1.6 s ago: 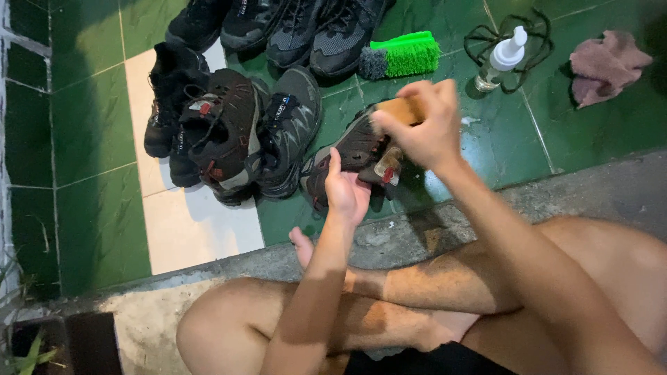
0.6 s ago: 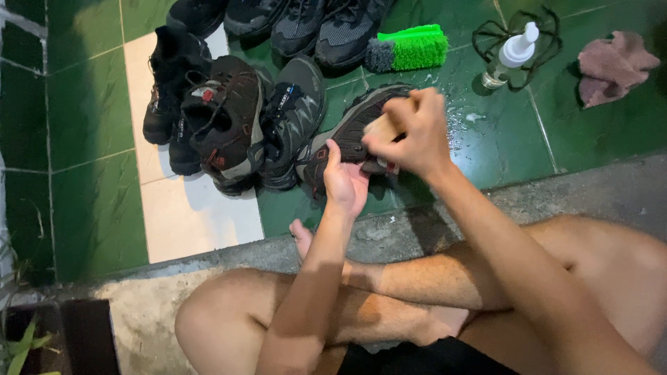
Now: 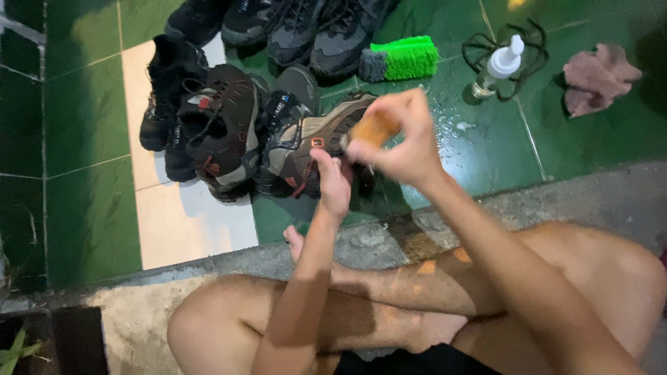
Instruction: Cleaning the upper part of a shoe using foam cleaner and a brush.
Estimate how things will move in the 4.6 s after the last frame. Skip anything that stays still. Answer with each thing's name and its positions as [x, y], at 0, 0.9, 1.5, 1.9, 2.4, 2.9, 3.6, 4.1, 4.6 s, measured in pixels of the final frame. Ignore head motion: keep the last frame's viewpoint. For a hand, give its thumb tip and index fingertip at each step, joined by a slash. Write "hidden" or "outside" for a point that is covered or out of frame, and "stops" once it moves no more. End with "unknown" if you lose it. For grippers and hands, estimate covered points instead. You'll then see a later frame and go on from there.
brown unlaced hiking shoe: [318, 143] [299, 116] [333, 122] [348, 120] [351, 128] [364, 158] [364, 168] [365, 142] [393, 142]
wooden shoe brush: [372, 129] [397, 93] [391, 105] [387, 91] [395, 106] [411, 111] [407, 130] [452, 70] [442, 99]
left hand: [317, 151]/[353, 127] [335, 141]/[319, 119] [379, 209]/[364, 136] [373, 202]/[369, 127] [383, 205]/[376, 135] [396, 168]/[392, 144] [410, 179]/[407, 159] [382, 163]/[376, 131] [413, 167]/[407, 156]
right hand: [359, 139]/[374, 109] [381, 97]/[399, 76] [369, 115]/[392, 88] [379, 98]/[401, 71] [393, 92]/[405, 104] [381, 131]/[401, 92] [388, 146]/[411, 110] [445, 69]/[460, 70] [424, 102]/[441, 85]

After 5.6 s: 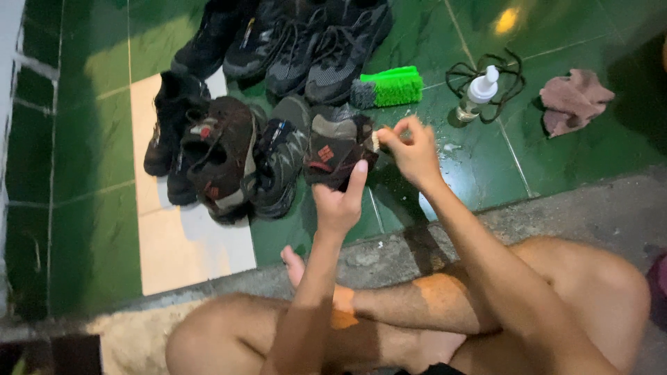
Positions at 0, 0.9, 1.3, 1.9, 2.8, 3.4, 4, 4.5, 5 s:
brown unlaced hiking shoe: [340, 146] [317, 143] [322, 133] [333, 141] [314, 157] [322, 157] [329, 160] [319, 158] [318, 156]
wooden shoe brush: [390, 139] [388, 129] [343, 151] [387, 126] [392, 129] [386, 134] [384, 136] [350, 146] [386, 136]
left hand: [363, 166]/[363, 163] [305, 184]/[309, 159] [310, 205]/[338, 191] [361, 175]/[344, 148] [307, 170]/[301, 167] [338, 173]/[320, 165] [361, 170]/[343, 156] [354, 176]/[336, 162] [334, 183]/[323, 171]
right hand: [378, 131]/[395, 128] [374, 123]/[393, 120] [317, 171]/[346, 129] [395, 106]/[392, 117] [386, 113]/[402, 124] [366, 132]/[396, 127] [365, 137]/[397, 128] [348, 148]/[368, 128] [374, 129]/[396, 130]

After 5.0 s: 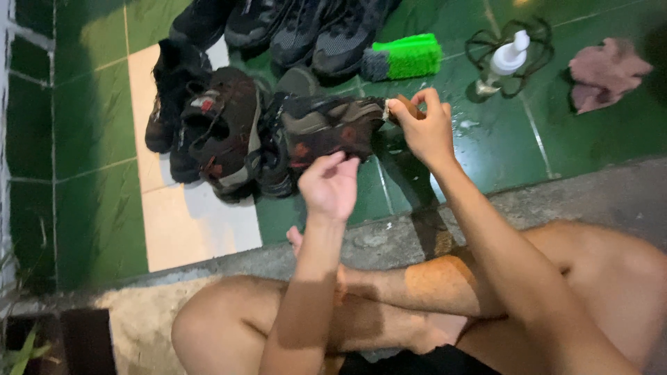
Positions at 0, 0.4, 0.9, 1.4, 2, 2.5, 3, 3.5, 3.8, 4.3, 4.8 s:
brown unlaced hiking shoe: [328, 129] [321, 135] [327, 136] [343, 148] [333, 144] [340, 143] [348, 155] [343, 146] [354, 151] [346, 147] [349, 147]
wooden shoe brush: [402, 108] [367, 121] [404, 107] [397, 105] [352, 148] [407, 107] [375, 131] [361, 150] [395, 130] [363, 160] [379, 144]
left hand: [345, 158]/[333, 145] [339, 157]/[330, 140] [325, 139]/[327, 136] [367, 160]/[355, 146] [305, 157]/[333, 136] [330, 151]/[342, 139] [346, 156]/[370, 147] [332, 148]/[363, 141] [349, 154]/[368, 151] [336, 142]/[358, 145] [336, 141]/[360, 146]
right hand: [390, 100]/[414, 102] [346, 130]/[373, 104] [383, 105]/[416, 93] [382, 105]/[406, 95] [333, 164]/[354, 129] [398, 105]/[419, 99] [360, 143]/[378, 117] [348, 162]/[363, 129] [377, 136]/[405, 113] [350, 173]/[371, 135] [365, 153]/[384, 119]

